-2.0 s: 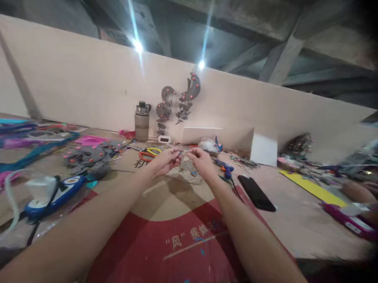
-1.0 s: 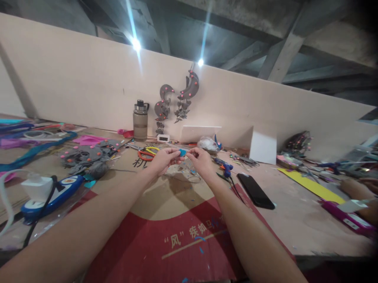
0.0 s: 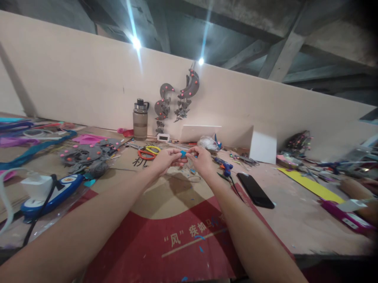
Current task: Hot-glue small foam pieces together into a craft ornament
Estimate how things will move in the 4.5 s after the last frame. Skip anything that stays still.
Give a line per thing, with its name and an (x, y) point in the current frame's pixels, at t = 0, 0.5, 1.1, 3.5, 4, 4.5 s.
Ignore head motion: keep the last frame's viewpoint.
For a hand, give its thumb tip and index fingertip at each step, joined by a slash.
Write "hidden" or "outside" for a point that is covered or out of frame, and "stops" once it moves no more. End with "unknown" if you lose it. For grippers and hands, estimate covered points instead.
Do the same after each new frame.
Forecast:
small blue foam piece on a string: (183, 153) (183, 154) (182, 154) hidden (177, 148) (172, 144)
scissors with red and yellow handles: (146, 152) (146, 152) (146, 152) (152, 131) (200, 155) (190, 159)
left hand: (185, 155)/(185, 155) (187, 158)/(185, 156) (186, 157)/(183, 157) (182, 171)/(183, 170) (178, 150)/(174, 153) (174, 146)/(171, 150)
right hand: (188, 154)/(188, 153) (188, 154)/(187, 155) (187, 154)/(186, 153) (155, 136)/(154, 127) (193, 155)/(191, 151) (183, 164)/(182, 163)

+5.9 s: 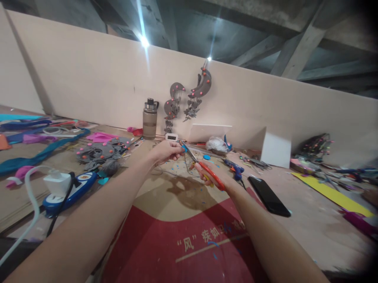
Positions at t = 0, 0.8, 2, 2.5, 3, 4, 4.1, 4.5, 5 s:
small blue foam piece on a string: (184, 148) (184, 148) (186, 147) (186, 147) (187, 147) (188, 146) (187, 145) (189, 148) (192, 150)

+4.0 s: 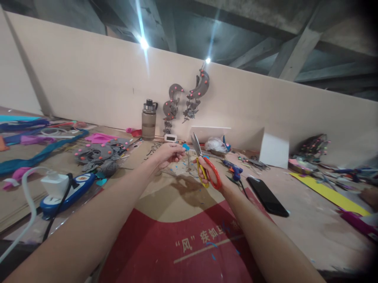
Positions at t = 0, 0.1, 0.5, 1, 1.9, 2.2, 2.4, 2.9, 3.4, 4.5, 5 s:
small blue foam piece on a string: (186, 147) (185, 146) (187, 148) (190, 151) (193, 154) (194, 157) (195, 159) (194, 159) hidden (186, 156) (183, 157)
scissors with red and yellow handles: (204, 162) (205, 163) (203, 163) (195, 165) stops
blue hot glue gun: (234, 169) (234, 169) (234, 169) (234, 169) (234, 169) (234, 169) (234, 169) (234, 169) (234, 169) (230, 164) (231, 145)
left hand: (186, 150)/(185, 151) (186, 149)/(184, 151) (187, 151)/(186, 151) (190, 154)/(188, 154) (193, 155)/(192, 156) (195, 160)/(193, 160) (195, 160)/(194, 159) (194, 159)/(194, 159) (197, 160)/(195, 161) (186, 157)/(185, 156) (185, 158)/(183, 158)
right hand: (199, 157)/(194, 163) (197, 160)/(197, 162) (203, 167)/(202, 161) (187, 156)/(187, 153) (199, 152)/(197, 154) (198, 155)/(197, 155) (198, 156)/(197, 156) (199, 157)/(195, 157) (196, 159)/(194, 162) (228, 170)/(230, 169) (222, 156)/(226, 151)

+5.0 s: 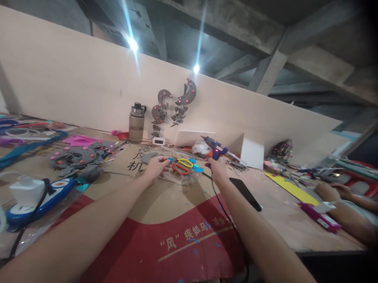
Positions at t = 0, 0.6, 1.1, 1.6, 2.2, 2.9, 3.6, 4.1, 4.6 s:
small blue foam piece on a string: (171, 160) (170, 159) (170, 156) (172, 157) (173, 157) (175, 159) (181, 166) (164, 143) hidden
blue hot glue gun: (215, 149) (198, 157) (193, 159) (191, 160) (191, 160) (204, 162) (212, 164) (201, 170) (189, 190)
left hand: (172, 161)/(171, 161) (172, 160)/(170, 160) (171, 158)/(169, 157) (174, 159)/(172, 158) (175, 159)/(173, 159) (176, 161)/(174, 160) (182, 168)/(179, 167) (164, 144)/(163, 144) unknown
right hand: (207, 159)/(210, 154) (193, 164)/(191, 163) (189, 167)/(189, 166) stops

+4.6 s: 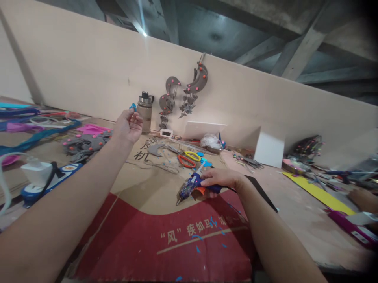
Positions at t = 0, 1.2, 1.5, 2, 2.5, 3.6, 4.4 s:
small blue foam piece on a string: hidden (170, 135) (177, 138) (187, 146) (189, 147) (190, 150) (189, 151)
small blue foam cutout: (200, 154) (184, 142) (180, 138) (189, 147) (190, 148) stops
right hand: (201, 186)/(200, 191) (188, 153)/(192, 147) (190, 138)/(188, 137) (189, 149)/(192, 149) (195, 149)/(194, 151) stops

